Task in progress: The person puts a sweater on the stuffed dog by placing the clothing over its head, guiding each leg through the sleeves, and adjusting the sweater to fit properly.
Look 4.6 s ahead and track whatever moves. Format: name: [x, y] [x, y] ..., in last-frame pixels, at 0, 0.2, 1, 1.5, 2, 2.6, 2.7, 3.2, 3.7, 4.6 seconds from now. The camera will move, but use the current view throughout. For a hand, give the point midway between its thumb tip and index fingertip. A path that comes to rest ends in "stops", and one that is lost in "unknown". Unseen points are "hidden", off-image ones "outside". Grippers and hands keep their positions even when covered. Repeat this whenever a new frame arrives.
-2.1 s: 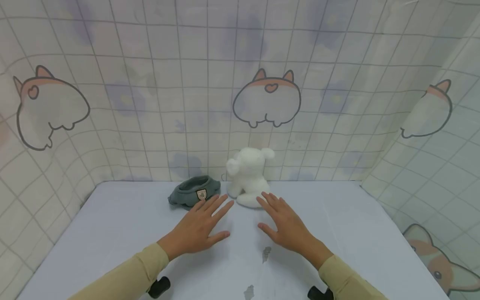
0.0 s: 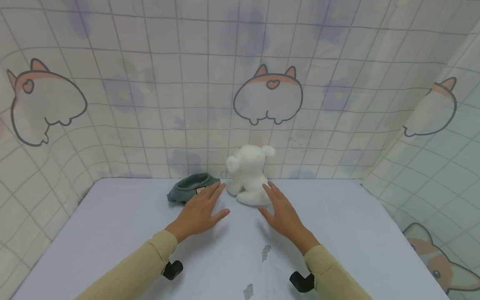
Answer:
left hand: [226, 196] [227, 194] [230, 190] [232, 189] [233, 188] [234, 186] [234, 185] [236, 185] [232, 182] [229, 179]
right hand: [260, 194] [260, 192] [261, 189] [260, 188] [260, 185] [257, 182] [257, 181] [254, 179] [257, 180] [259, 185]

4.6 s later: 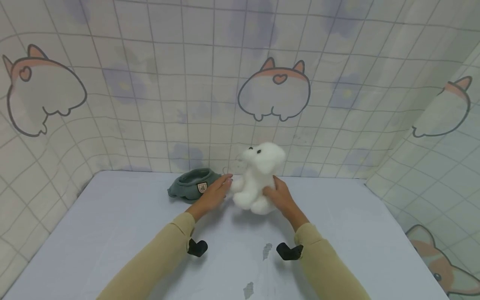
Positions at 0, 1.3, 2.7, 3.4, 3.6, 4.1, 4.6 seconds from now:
white stuffed dog: [257, 178] [249, 174] [253, 172] [253, 177] [253, 179] [251, 186] [249, 183]
left hand: [231, 175] [237, 173] [241, 180] [240, 186] [241, 187] [239, 190] [238, 186]

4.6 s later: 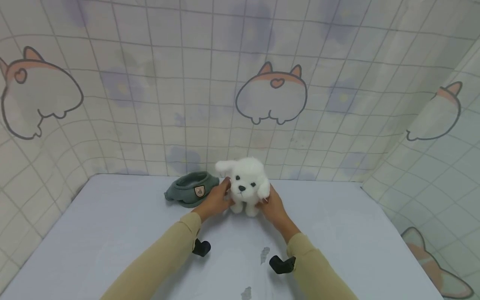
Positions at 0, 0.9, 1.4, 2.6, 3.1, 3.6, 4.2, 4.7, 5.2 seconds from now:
gray-green toy sweater with badge: [191, 188] [191, 188] [191, 188] [191, 188] [191, 188] [191, 188] [195, 190] [197, 190] [198, 197]
left hand: [235, 189] [235, 186] [232, 189] [217, 193] [206, 189] [195, 183] [185, 175] [185, 180] [187, 192]
right hand: [257, 189] [257, 186] [257, 191] [240, 206] [229, 206] [222, 205] [219, 205] stops

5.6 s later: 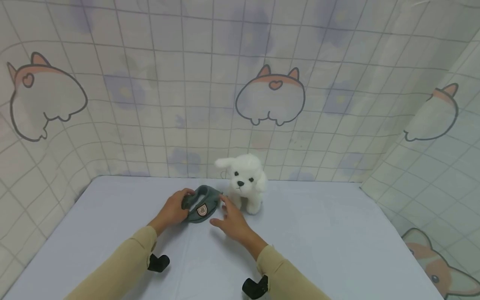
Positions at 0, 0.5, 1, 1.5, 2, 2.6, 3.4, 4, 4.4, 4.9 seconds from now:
gray-green toy sweater with badge: [201, 204] [203, 219] [203, 232] [207, 228] [215, 227] [224, 220] [233, 205] [237, 193] [240, 189] [241, 187]
left hand: [192, 199] [197, 213] [202, 216] [205, 208] [215, 209] [221, 205] [227, 193] [229, 184] [231, 180] [233, 171]
right hand: [215, 204] [216, 204] [210, 213] [218, 210] [225, 207] [236, 206] [246, 197] [250, 189] [252, 184] [253, 175]

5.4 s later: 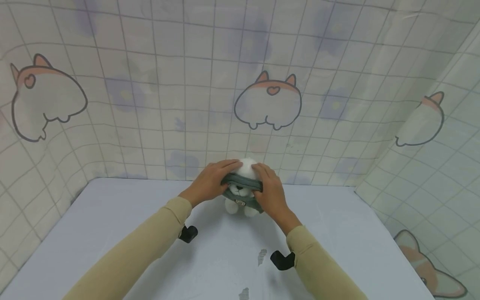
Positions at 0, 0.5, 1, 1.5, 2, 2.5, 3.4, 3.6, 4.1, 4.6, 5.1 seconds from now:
left hand: [235, 173] [235, 174] [234, 171] [234, 175] [228, 176] [228, 175] [227, 176] [226, 182] [225, 183] [224, 182] [226, 188]

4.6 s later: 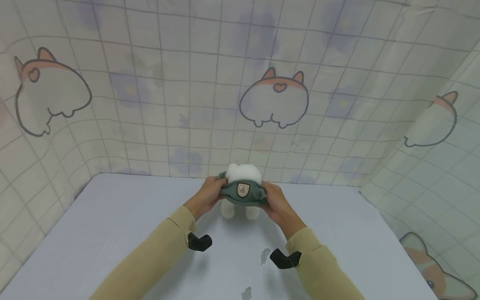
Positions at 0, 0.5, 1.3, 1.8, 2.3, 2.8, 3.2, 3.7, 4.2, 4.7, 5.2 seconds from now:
white stuffed dog: [242, 187] [240, 187] [242, 184] [246, 188] [247, 187] [247, 187] [246, 188] [247, 188] [246, 186] [245, 197] [242, 206]
gray-green toy sweater with badge: [243, 192] [241, 195] [243, 205] [248, 202] [247, 202] [246, 202] [243, 201] [243, 201] [237, 192] [235, 198] [234, 204]
left hand: [228, 180] [230, 186] [233, 187] [231, 181] [224, 179] [222, 183] [230, 194] [234, 197] [224, 187] [224, 181] [226, 182]
right hand: [254, 183] [250, 179] [251, 186] [262, 183] [264, 186] [265, 168] [247, 164] [249, 165] [260, 167] [265, 187] [261, 194]

